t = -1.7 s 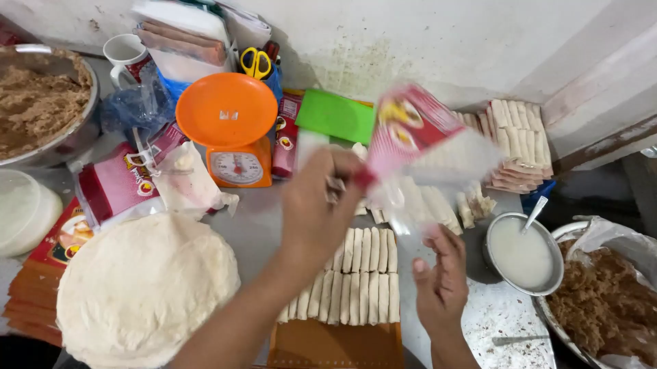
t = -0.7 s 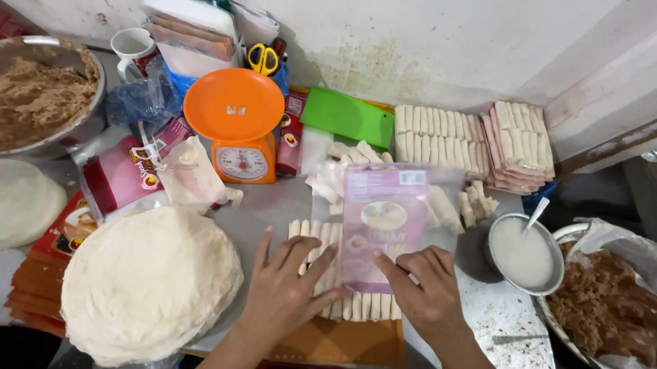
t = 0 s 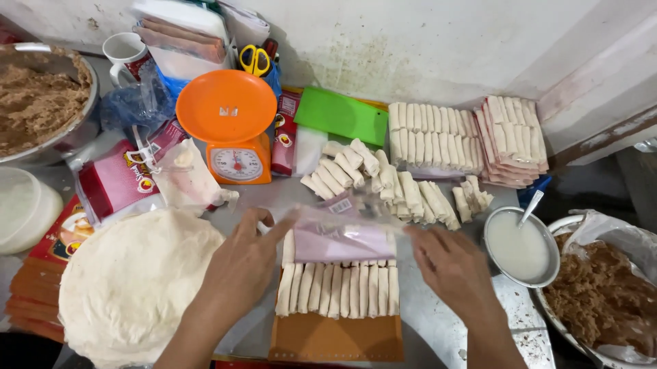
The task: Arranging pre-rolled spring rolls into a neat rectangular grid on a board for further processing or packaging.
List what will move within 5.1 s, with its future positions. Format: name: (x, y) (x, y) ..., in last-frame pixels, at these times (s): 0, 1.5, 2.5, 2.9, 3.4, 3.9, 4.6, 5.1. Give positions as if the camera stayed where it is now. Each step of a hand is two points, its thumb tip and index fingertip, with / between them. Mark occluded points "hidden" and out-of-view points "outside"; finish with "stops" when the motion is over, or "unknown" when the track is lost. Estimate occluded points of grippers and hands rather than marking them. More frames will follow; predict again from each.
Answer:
clear plastic bag with pink label: (342, 231) (351, 194) (318, 188) (302, 194) (295, 204) (296, 209) (304, 204) (301, 201)
left hand: (261, 252)/(292, 214) (302, 248)/(299, 240) (284, 269)/(255, 253) (282, 267)/(289, 266) (289, 276)/(297, 287) (294, 285)/(288, 305) (370, 234)/(386, 221) (365, 249)/(382, 237)
right hand: (416, 244)/(409, 228) (396, 245)/(397, 251) (345, 218)/(321, 212) (335, 223)/(314, 223) (350, 210)/(351, 210) (381, 208)/(373, 209) (388, 229)/(388, 223) (395, 262)/(389, 255)

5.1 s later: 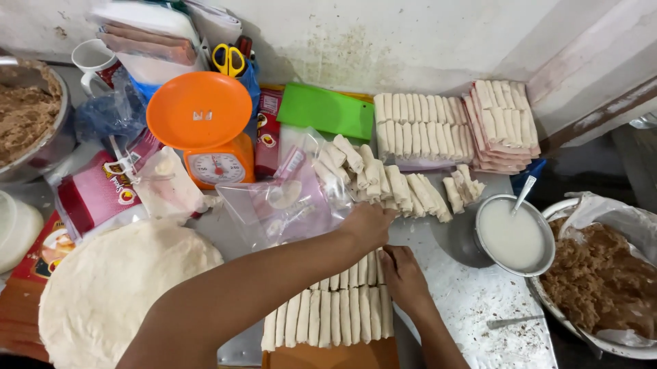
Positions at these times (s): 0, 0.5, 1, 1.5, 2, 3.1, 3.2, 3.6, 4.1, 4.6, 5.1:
clear plastic bag with pink label: (287, 200) (293, 199) (292, 200) (315, 206) (319, 218) (322, 223) (324, 226) (336, 240) (331, 245) (326, 242) (326, 239)
left hand: (355, 244)/(372, 231) (373, 243)/(382, 233) (377, 239)/(380, 232) (367, 285)/(390, 270) (261, 285)/(244, 255) (266, 279)/(269, 268) (266, 286)/(270, 275) (268, 311)/(272, 303) (272, 306)/(272, 287) (266, 302)/(266, 293) (267, 307)/(265, 293)
right hand: (385, 255)/(380, 248) (380, 251)/(374, 248) (373, 261)/(373, 242) (391, 271)/(390, 268) (380, 262)/(379, 245) (388, 256)/(386, 250) (390, 263)/(388, 258) (404, 303)/(402, 301) (395, 310)/(393, 304) (267, 338)/(268, 311) (372, 328)/(362, 297)

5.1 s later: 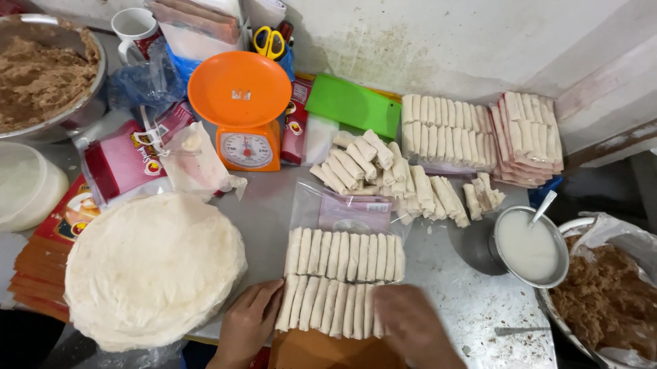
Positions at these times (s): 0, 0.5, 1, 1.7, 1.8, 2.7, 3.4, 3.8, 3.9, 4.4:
clear plastic bag with pink label: (347, 236) (348, 241) (349, 267) stops
left hand: (280, 297)/(280, 282) (279, 298)/(282, 285) (276, 323)/(280, 316) (286, 320)/(288, 315) (295, 331)/(282, 322) (287, 314)/(280, 327) (285, 314)/(278, 328) (282, 322)/(273, 331) (290, 338)/(268, 358) (405, 324)/(394, 343)
right hand: (384, 328)/(377, 297) (406, 307)/(404, 295) (408, 330)/(406, 329) (408, 322)/(409, 320) outside/(397, 350) (335, 350)/(321, 334) (350, 354)/(339, 340) (357, 331)/(349, 310) outside/(357, 341) (409, 335)/(406, 294)

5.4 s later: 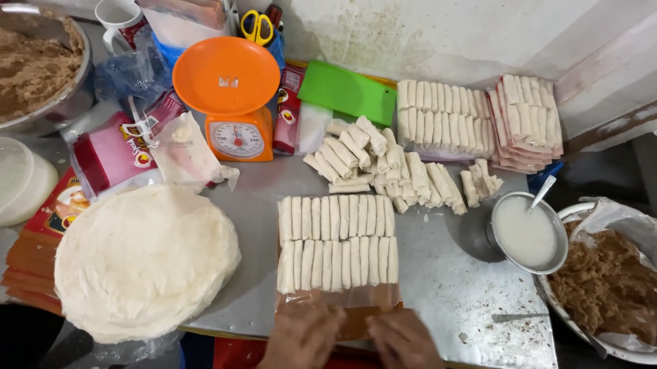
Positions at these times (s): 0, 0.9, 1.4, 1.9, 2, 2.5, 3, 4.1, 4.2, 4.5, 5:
clear plastic bag with pink label: (338, 251) (338, 251) (337, 252) (318, 269) (313, 270) (296, 268) (294, 261) (292, 265) (292, 263) (300, 267) (297, 270)
orange-brown plastic board: (338, 301) (338, 301) (339, 305) (360, 306) (365, 302) (357, 290) (378, 287) (337, 120) stops
two-row batch of spring rolls: (338, 241) (338, 241) (337, 249) (313, 269) (307, 270) (292, 270) (291, 259) (286, 264) (286, 263) (295, 267) (293, 270)
left hand: (341, 342)/(342, 310) (341, 258)/(347, 247) (346, 296)/(389, 285) (349, 311)/(371, 276) (356, 311)/(365, 270) (364, 287)/(366, 249) (346, 273)/(353, 247) (339, 295)/(340, 265) (336, 289)/(341, 266) (347, 311)/(354, 302) (341, 315)/(348, 293)
right hand: (367, 339)/(366, 324) (418, 330)/(408, 318) (345, 324)/(329, 352) (365, 330)/(363, 336) (370, 322)/(371, 327) (364, 285)/(360, 270) (400, 290)/(396, 283) (360, 280)/(352, 285) (358, 286)/(346, 287) (370, 299)/(362, 289) (354, 277)/(352, 262)

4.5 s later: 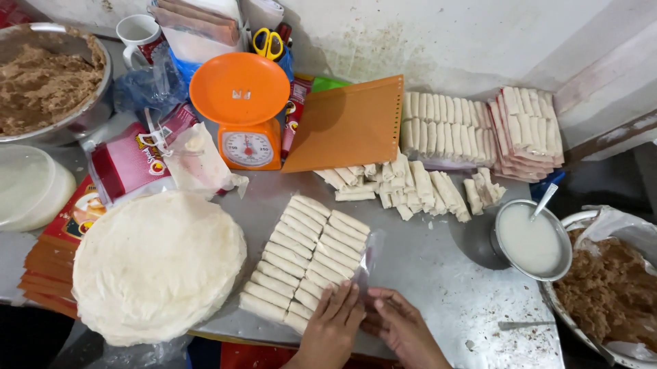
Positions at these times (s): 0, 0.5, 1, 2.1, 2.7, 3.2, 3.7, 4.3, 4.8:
clear plastic bag with pink label: (310, 269) (308, 271) (320, 276) (455, 122) (447, 111) stops
orange-brown plastic board: (347, 125) (347, 125) (347, 125) (347, 125) (390, 171) (366, 281) (372, 279) stops
two-row batch of spring rolls: (307, 266) (305, 268) (315, 273) (455, 117) (449, 107) stops
spring roll: hidden hidden hidden hidden hidden hidden hidden (392, 231) (329, 266)
left hand: (355, 314)/(362, 306) (349, 318)/(356, 295) (321, 315)/(332, 298) (299, 216)/(299, 209) (316, 229)/(309, 217) (307, 283)/(304, 261) (347, 225)/(335, 204) (368, 255)/(392, 217) (325, 278)/(333, 266)
right hand: (377, 302)/(369, 294) (361, 280)/(359, 267) (370, 293)/(360, 292) (461, 151)/(462, 152) (435, 195)/(430, 182) (416, 308)/(427, 322) (387, 168)/(384, 150) (415, 241)/(412, 230) (381, 281)/(380, 266)

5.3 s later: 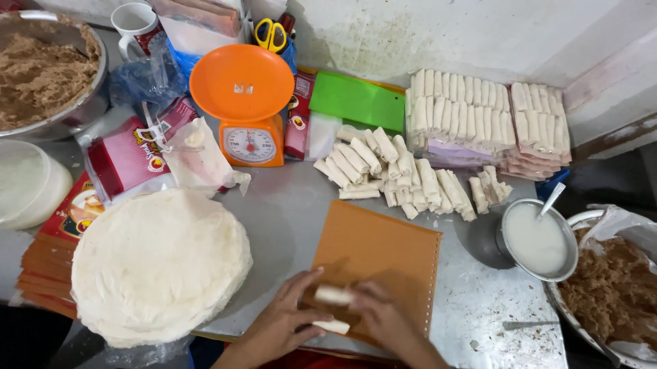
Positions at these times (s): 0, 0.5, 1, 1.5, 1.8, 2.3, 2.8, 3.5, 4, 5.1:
spring roll: (335, 295) (333, 325) (335, 302) (339, 308) stops
spring roll: (385, 145) (385, 144) (339, 282) (346, 295) stops
spring roll: hidden hidden (365, 156) (365, 156) (369, 158) (344, 286) stops
spring roll: hidden hidden hidden hidden hidden (400, 157) (409, 170) (347, 281) (349, 285) (347, 290)
spring roll: hidden hidden hidden hidden hidden (425, 179) (426, 179) (427, 179) (347, 272) (347, 279)
left hand: (325, 330)/(333, 319) (333, 342)/(333, 310) (338, 322)/(344, 304) (343, 324)/(350, 287) (344, 327)/(343, 271) (343, 325)/(348, 286) (343, 326)/(347, 281) (346, 333)/(349, 279) (352, 337)/(347, 281) (357, 335)/(348, 262)
right hand: (360, 304)/(348, 304) (384, 151)/(391, 153) (357, 294)/(353, 283) (389, 193)/(386, 183) (381, 167)/(380, 157) (375, 242)/(369, 244) (421, 182)/(421, 173) (421, 195)/(433, 185) (356, 278)/(349, 268) (391, 173)/(388, 165)

